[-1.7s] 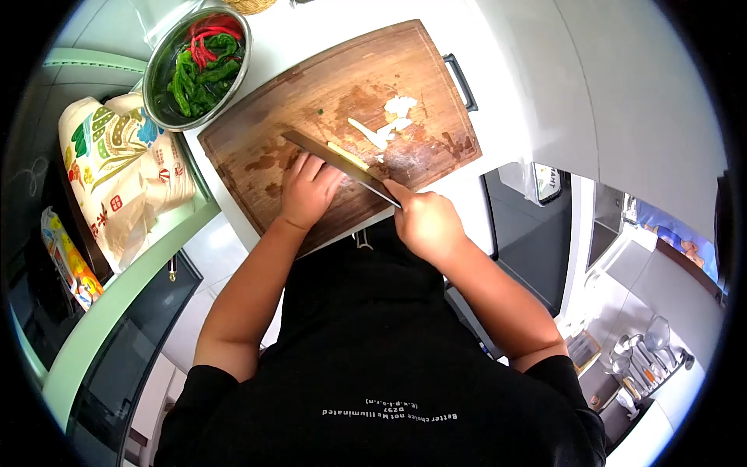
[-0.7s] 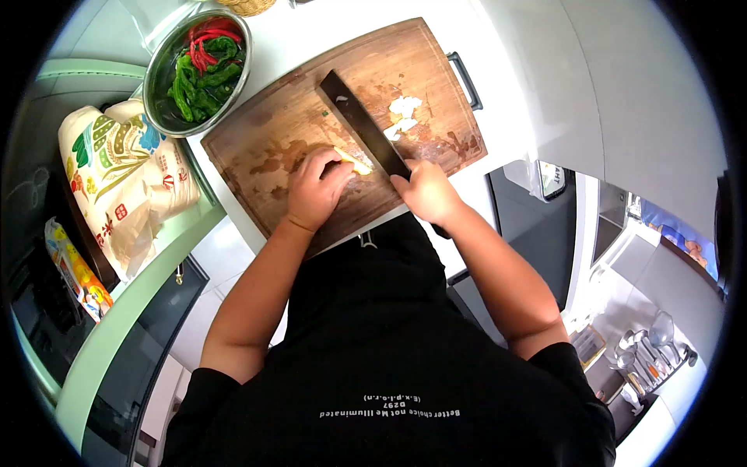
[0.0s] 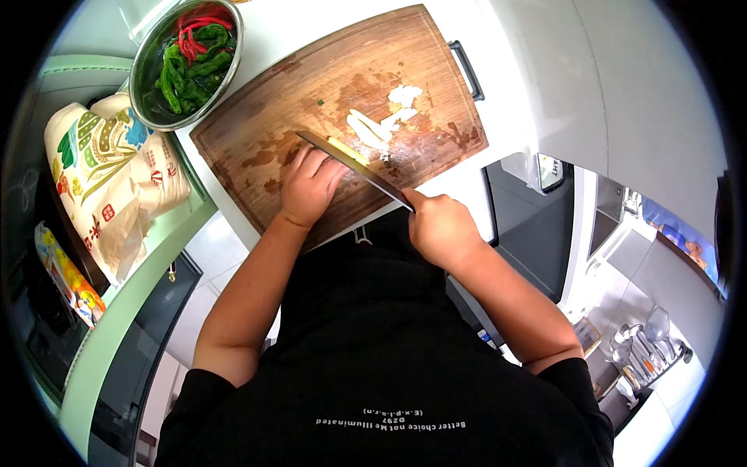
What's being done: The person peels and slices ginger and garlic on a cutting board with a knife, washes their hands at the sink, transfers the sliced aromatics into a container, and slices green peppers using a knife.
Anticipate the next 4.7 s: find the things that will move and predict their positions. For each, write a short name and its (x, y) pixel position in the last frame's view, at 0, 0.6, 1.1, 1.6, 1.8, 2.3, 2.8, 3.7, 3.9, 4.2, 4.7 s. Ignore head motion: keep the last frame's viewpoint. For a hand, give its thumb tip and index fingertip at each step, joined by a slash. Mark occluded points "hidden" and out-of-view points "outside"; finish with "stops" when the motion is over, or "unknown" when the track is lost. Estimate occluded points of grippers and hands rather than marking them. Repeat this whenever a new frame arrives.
black cleaver: (356, 168) (351, 128) (356, 168) (348, 164) (330, 143) (350, 153) (349, 167) (361, 130) (348, 143) (353, 152) (349, 157)
right hand: (417, 216)/(411, 196) (391, 173)/(393, 170) (413, 215)/(408, 201) (404, 210)/(401, 195) (383, 185)/(379, 177) (402, 200)/(398, 193) (407, 216)/(407, 213) (399, 184)/(397, 178) (392, 197)/(391, 192) (398, 203)/(399, 200) (398, 207)/(395, 197)

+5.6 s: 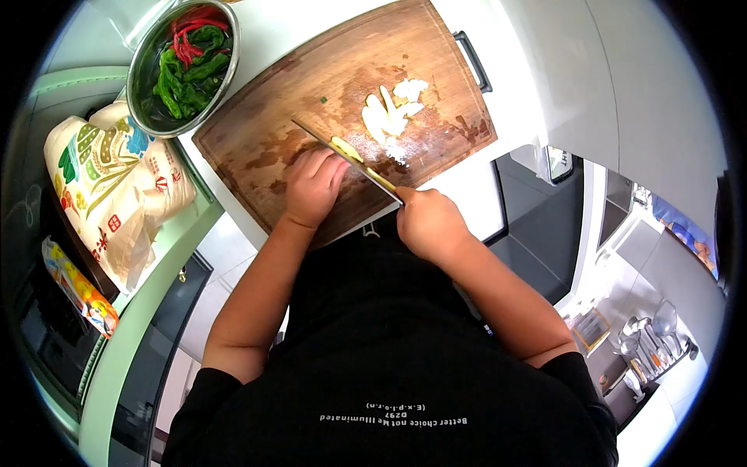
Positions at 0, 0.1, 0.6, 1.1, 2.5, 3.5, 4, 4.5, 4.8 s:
black cleaver: (349, 161) (350, 162) (357, 154) (379, 143) (333, 146) (392, 162) (455, 105) (467, 86) (465, 92)
yellow ginger: (341, 152) (340, 152) (340, 148) (350, 151) (340, 147) (400, 107) (395, 123) (379, 122) (380, 123)
left hand: (346, 165)/(339, 158) (346, 164)/(340, 157) (348, 161)/(340, 152) (350, 162)/(346, 153) (342, 163)/(341, 156) (396, 142)/(391, 138) (295, 90)/(289, 83) (385, 136)/(384, 113) (395, 132)/(388, 109)
right hand: (406, 210)/(406, 207) (407, 211)/(407, 208) (405, 205)/(404, 202) (427, 206)/(421, 202) (388, 195)/(389, 194) (431, 172)/(434, 164) (484, 163)/(481, 159) (470, 112)/(486, 130) (463, 121)/(483, 136)

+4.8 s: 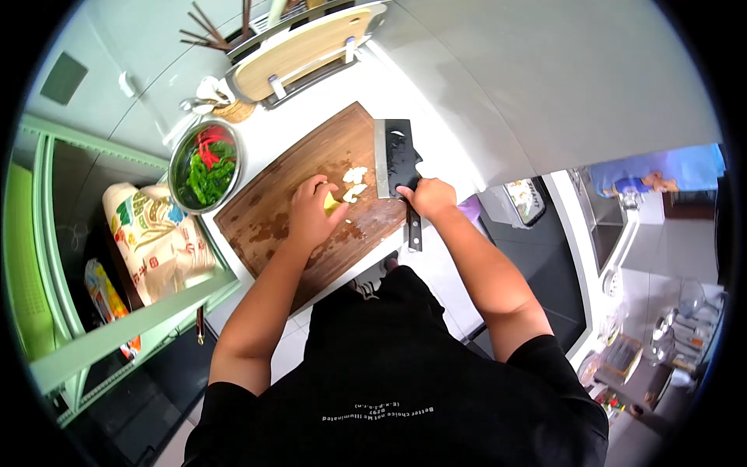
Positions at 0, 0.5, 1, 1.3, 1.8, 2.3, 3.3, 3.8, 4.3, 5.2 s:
clear plastic tray: hidden hidden hidden hidden (619, 356) (620, 341) (633, 301) (626, 255) (538, 248) (271, 185)
clear plastic tray: hidden hidden hidden hidden (620, 359) (620, 345) (627, 340) (639, 305) (585, 246) (352, 111)
left hand: (341, 205)/(333, 190) (548, 245)/(553, 230) (616, 351)/(622, 346) (618, 366)/(622, 362) (625, 351)/(624, 347) (627, 339)/(619, 339) (638, 305)/(632, 303) (630, 258)/(624, 258) (527, 260)/(518, 245) (247, 207)/(250, 201)
right hand: (397, 188)/(421, 197) (556, 245)/(572, 224) (611, 360)/(614, 360) (607, 380)/(607, 383) (616, 366)/(609, 364) (622, 350)/(620, 348) (620, 348)/(617, 349) (630, 323)/(624, 331) (599, 262)/(599, 273) (390, 112)/(400, 126)

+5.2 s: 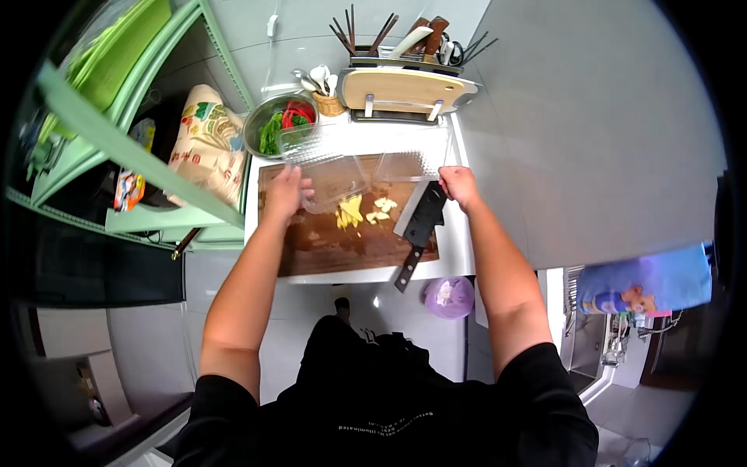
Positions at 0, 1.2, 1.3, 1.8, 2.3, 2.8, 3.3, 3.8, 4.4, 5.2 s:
black cleaver: (420, 218) (432, 229) (427, 228) (368, 231) (372, 200) (385, 203) (385, 181) (381, 156) (381, 151) (400, 169)
yellow ginger: (349, 211) (350, 206) (353, 207) (356, 209) (362, 175) (377, 179) (374, 155) (340, 136) (342, 142) (342, 142)
white garlic slices: (382, 209) (382, 209) (382, 209) (363, 205) (369, 169) (384, 174) (383, 150) (369, 139) (353, 149) (350, 148)
clear plastic tray: (323, 167) (353, 146) stops
left hand: (297, 168)/(300, 169) (357, 210)/(342, 190) (365, 212)/(347, 189) (368, 208)/(357, 186) (369, 171)/(359, 148) (382, 171)/(374, 150) (383, 149)/(373, 128) (370, 139)/(368, 130) (355, 133)/(353, 130) (329, 145)/(328, 142)
right hand: (439, 169)/(441, 183) (439, 251)/(437, 254) (432, 249)/(432, 254) (368, 252)/(371, 258) (365, 221)/(366, 226) (377, 223)/(379, 229) (377, 200)/(378, 207) (380, 168)/(386, 172) (384, 164)/(387, 169) (411, 186)/(410, 192)

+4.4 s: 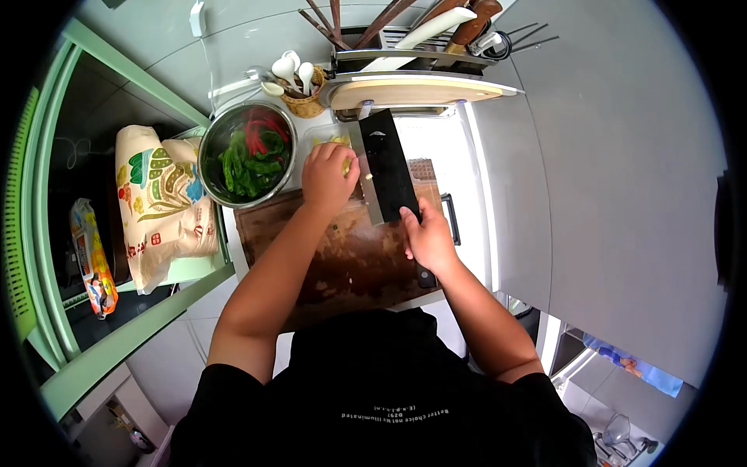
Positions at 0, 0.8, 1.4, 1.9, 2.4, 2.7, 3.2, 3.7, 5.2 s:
black cleaver: (389, 175) (411, 192) (427, 240) (418, 220) (417, 224) (428, 210) stops
clear plastic tray: (338, 158) (338, 158) (349, 168) (343, 174) (349, 162) stops
long curved green pepper: hidden hidden hidden hidden hidden hidden (253, 153) (317, 239) (331, 257)
bunch of green peppers: (238, 166) (238, 166) (238, 166) (238, 166) (238, 166) (238, 166) (238, 166) (238, 166) (238, 148)
left hand: (353, 160)/(350, 157) (321, 183)/(318, 178) (323, 185)/(320, 196) (315, 196)/(317, 204) (264, 206)/(256, 194) (265, 183)/(267, 163) (269, 160)/(260, 150) (321, 249)/(315, 232) (255, 175)/(228, 134)
right hand: (401, 211)/(404, 213) (434, 234)/(433, 240) (452, 275)/(445, 286) (440, 252)/(447, 261) (423, 237)/(434, 242) (330, 215)/(340, 213) (354, 220)/(360, 220) (381, 237)/(385, 237) (326, 200)/(326, 189)

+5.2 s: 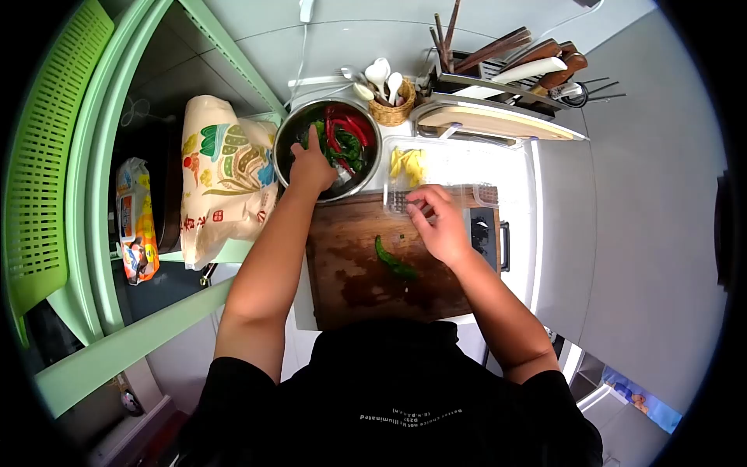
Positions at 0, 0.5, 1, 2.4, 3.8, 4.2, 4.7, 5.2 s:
bunch of green peppers: (317, 142) (308, 146) (381, 244) (369, 251) stops
small bunch of green peppers: hidden hidden (329, 168) (308, 149) (314, 135) (299, 144) (354, 226) (364, 238)
wrinkled green pepper: hidden hidden (351, 162) (327, 139) (333, 148) (352, 146) (415, 244) (443, 264)
left hand: (331, 172)/(308, 126) (308, 178)/(298, 139) (368, 266)/(385, 244) (308, 166)/(291, 150) (323, 144)/(325, 154) (303, 145)/(309, 148) (353, 239)/(346, 220) (363, 254)/(350, 227)
right hand: (409, 210)/(412, 200) (423, 231)/(424, 224) (448, 270)/(448, 265) (338, 147)/(341, 146) (344, 155)/(341, 141) (356, 156)/(360, 146) (414, 249)/(417, 235) (433, 268)/(433, 262)

